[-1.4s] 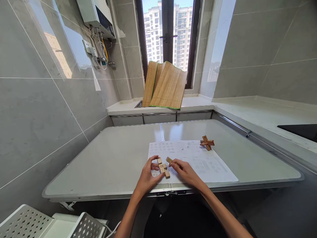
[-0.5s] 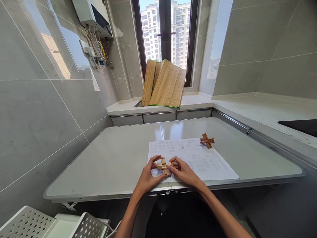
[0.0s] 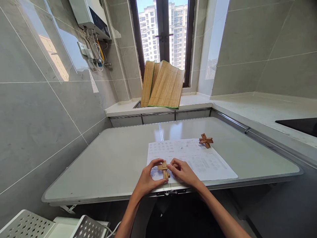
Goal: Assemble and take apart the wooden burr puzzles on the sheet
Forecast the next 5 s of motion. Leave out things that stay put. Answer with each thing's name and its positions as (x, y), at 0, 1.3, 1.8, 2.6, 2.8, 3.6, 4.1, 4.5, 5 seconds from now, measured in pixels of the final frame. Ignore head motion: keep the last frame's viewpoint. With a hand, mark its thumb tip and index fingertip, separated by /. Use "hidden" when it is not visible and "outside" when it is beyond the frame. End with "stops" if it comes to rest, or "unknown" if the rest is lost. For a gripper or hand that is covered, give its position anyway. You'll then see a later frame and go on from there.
light wooden burr puzzle: (164, 169) (159, 163) (161, 164) (162, 166) (163, 167) (163, 166) (164, 167) (167, 162) (208, 149)
left hand: (167, 181)/(164, 162) (162, 171)/(155, 156) (162, 173)/(158, 157) (166, 177)/(162, 159) (167, 178)/(163, 160) (167, 178)/(160, 158) (167, 179)/(161, 159) (168, 179)/(157, 154) (164, 173)/(162, 165)
right hand: (168, 165)/(171, 171) (168, 168)/(166, 166) (169, 168)/(165, 164) (169, 169)/(165, 165) (169, 170)/(165, 166) (168, 167)/(165, 164) (169, 165)/(170, 173) (173, 160)/(172, 166) (214, 151)/(214, 153)

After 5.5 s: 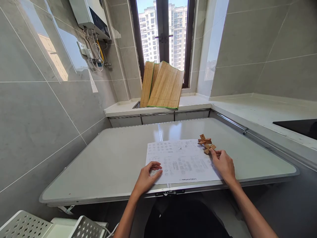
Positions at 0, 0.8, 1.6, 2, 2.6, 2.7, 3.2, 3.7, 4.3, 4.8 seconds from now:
right hand: (212, 150)/(215, 154) (196, 159)/(197, 164) (196, 159)/(198, 164) (197, 159)/(198, 164) (197, 159)/(198, 164) (197, 159)/(198, 164) (197, 159)/(199, 164) (197, 159)/(199, 164) (197, 159)/(199, 164) (198, 156)/(199, 159)

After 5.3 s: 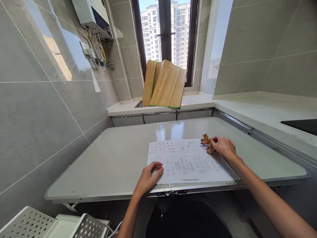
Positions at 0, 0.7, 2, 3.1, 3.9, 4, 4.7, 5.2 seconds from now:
reddish wooden cross puzzle: (207, 141) (175, 162) (166, 171) (167, 170) (169, 165) (169, 163) (168, 165) (170, 167)
left hand: (163, 169)/(164, 167) (164, 170)/(163, 165) (170, 184)/(166, 163) (170, 182)/(165, 165) (165, 170)/(169, 167) (165, 169)/(170, 168) (155, 162)/(160, 157) (170, 179)/(167, 154)
right hand: (212, 141)/(213, 142) (182, 161)/(179, 160) (172, 170)/(171, 170) (172, 172)/(171, 171) (175, 167)/(175, 167) (175, 167)/(176, 166) (174, 168)/(175, 168) (175, 169)/(174, 169)

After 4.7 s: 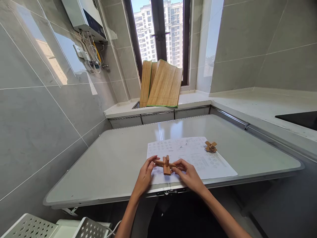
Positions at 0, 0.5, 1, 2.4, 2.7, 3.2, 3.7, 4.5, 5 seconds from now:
reddish wooden cross puzzle: (166, 165) (167, 167) (165, 166) (172, 160) (171, 160) (169, 162) (170, 167) stops
reddish notched wooden slat: hidden hidden (170, 158) (153, 148) stops
left hand: (153, 162)/(158, 157) (169, 178)/(165, 154) (171, 167)/(166, 146) (159, 150)/(160, 149) (165, 155)/(167, 156) (163, 155)/(165, 160) stops
right hand: (172, 167)/(173, 168) (172, 169)/(172, 168) (173, 168)/(172, 169) (176, 162)/(177, 162) (176, 162)/(177, 162) (173, 168)/(171, 157) (172, 172)/(173, 163) (176, 168)/(174, 162) (176, 169)/(174, 163)

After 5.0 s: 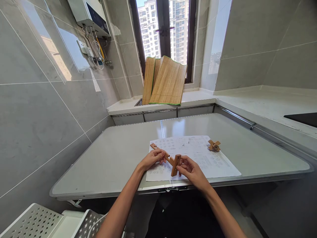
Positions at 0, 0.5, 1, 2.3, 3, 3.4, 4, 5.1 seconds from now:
reddish notched wooden slat: hidden (167, 156) (167, 164) (167, 167) (158, 151) (156, 149) (156, 149) (159, 149)
reddish slotted wooden slat: hidden (179, 161) (176, 161) (171, 162) (155, 149) (155, 147) stops
left hand: (165, 153)/(168, 158) (163, 148)/(164, 154) (165, 156)/(160, 161) (172, 174)/(168, 160) (159, 157)/(156, 150) (157, 154)/(148, 150) (157, 154)/(149, 149) (160, 155)/(162, 155)
right hand: (178, 167)/(176, 161) (181, 162)/(178, 157) (177, 160)/(176, 156) (180, 161)/(180, 157) stops

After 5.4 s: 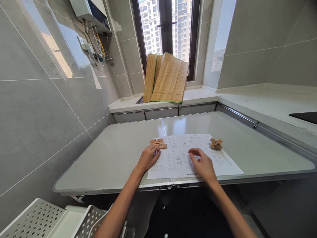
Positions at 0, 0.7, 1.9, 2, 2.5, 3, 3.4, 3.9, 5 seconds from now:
light wooden burr puzzle: (216, 144) (214, 142) (161, 152) (162, 152) (160, 151) (160, 151) (159, 151) (159, 147) (159, 148)
left hand: (160, 152)/(160, 154) (160, 152)/(159, 155) (164, 158)/(165, 153) (164, 157)/(164, 155) (163, 155)/(166, 155) (158, 149)/(165, 156) (158, 147)/(160, 154) (155, 144)/(158, 149) (160, 148)/(160, 143)
right hand: (191, 154)/(189, 152) (212, 140)/(215, 141) (169, 154)/(167, 155) (169, 154)/(167, 154) (168, 156)/(164, 153) (164, 157)/(162, 151) (165, 156)/(164, 150) (167, 159)/(165, 159) (164, 152)/(167, 156)

